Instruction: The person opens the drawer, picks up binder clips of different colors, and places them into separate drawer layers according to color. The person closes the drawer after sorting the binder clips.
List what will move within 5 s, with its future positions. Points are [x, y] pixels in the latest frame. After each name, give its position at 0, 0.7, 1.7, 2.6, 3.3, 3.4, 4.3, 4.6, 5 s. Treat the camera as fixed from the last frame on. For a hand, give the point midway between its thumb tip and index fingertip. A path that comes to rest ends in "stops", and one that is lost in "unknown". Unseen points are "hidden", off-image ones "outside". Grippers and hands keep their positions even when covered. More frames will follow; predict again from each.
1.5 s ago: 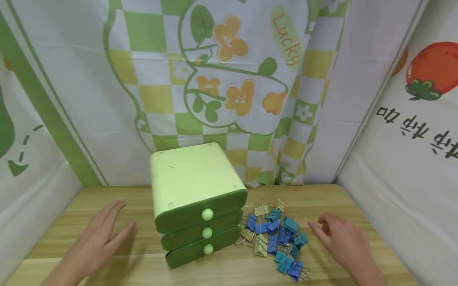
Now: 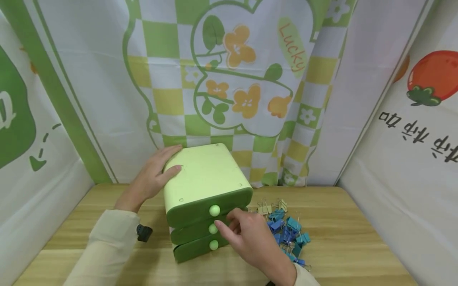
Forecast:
dark green drawer with round knob: [210, 207] [210, 206] [214, 221] [217, 228] [219, 229] [219, 228] [220, 223] stops
right hand: [215, 223] [206, 215] [213, 239] [220, 257] [227, 260] [232, 256] [278, 224] [260, 230] [248, 232]

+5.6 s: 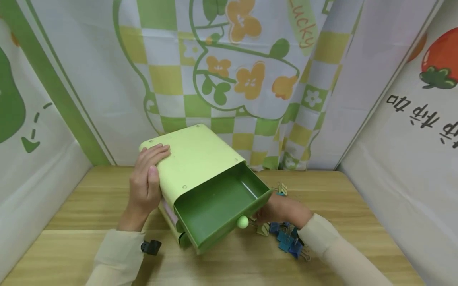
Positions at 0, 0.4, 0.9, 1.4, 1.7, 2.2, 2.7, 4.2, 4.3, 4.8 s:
yellow binder clip: [263, 230] [261, 230] [259, 233] [270, 219] [274, 203] [276, 177] [261, 173] [204, 222] stops
right hand: [250, 217] [248, 219] [247, 218] [263, 204] [269, 188] [275, 165] [262, 162] [203, 204] [203, 204] [217, 186]

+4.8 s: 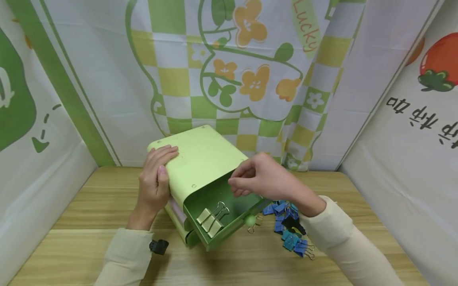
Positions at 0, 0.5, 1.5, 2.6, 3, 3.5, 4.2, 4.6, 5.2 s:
yellow binder clip: [258, 220] [258, 220] [258, 220] [250, 230] [255, 220] [262, 199] [273, 167] [264, 170] [239, 194]
right hand: [225, 185] [265, 173] [251, 207] [246, 213] [253, 207] [267, 193] [275, 164] [265, 165] [239, 185]

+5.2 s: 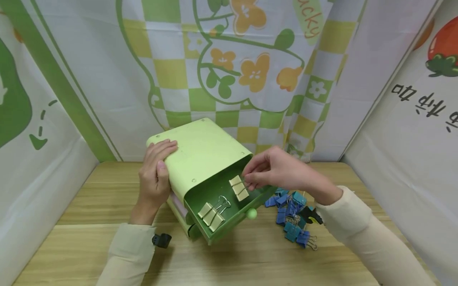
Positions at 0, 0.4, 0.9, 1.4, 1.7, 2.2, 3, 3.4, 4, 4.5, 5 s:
yellow binder clip: [239, 188] [227, 202] [224, 209] stops
right hand: [239, 179] [227, 191] [222, 194] [239, 173] [263, 148] [275, 154] [267, 167] [268, 178] [265, 176] [266, 160] [269, 155]

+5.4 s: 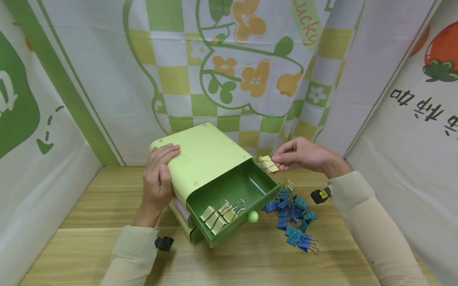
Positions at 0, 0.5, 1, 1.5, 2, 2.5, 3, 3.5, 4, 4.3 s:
yellow binder clip: [269, 164] [256, 176] [246, 196] [236, 206] stops
yellow binder clip: [289, 185] [289, 185] [289, 185] [289, 185] [289, 185] [289, 185] [289, 185] [289, 185] [294, 191] [296, 194]
right hand: [267, 161] [254, 169] [242, 189] [235, 195] [259, 167] [283, 161] [281, 174] [277, 180] [284, 182] [284, 188]

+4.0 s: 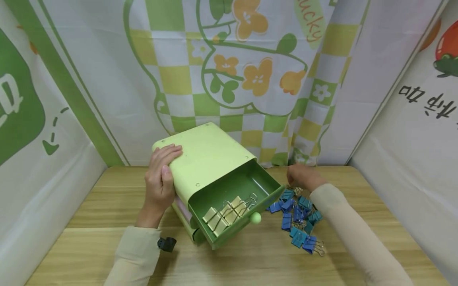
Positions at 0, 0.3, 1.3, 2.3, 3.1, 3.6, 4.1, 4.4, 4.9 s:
yellow binder clip: [298, 191] [300, 194] [300, 191] [288, 174] [279, 163] [269, 171] [261, 182] [255, 191] [247, 201]
right hand: [288, 183] [288, 188] [295, 185] [284, 170] [276, 158] [266, 163] [258, 173] [251, 183] [243, 192]

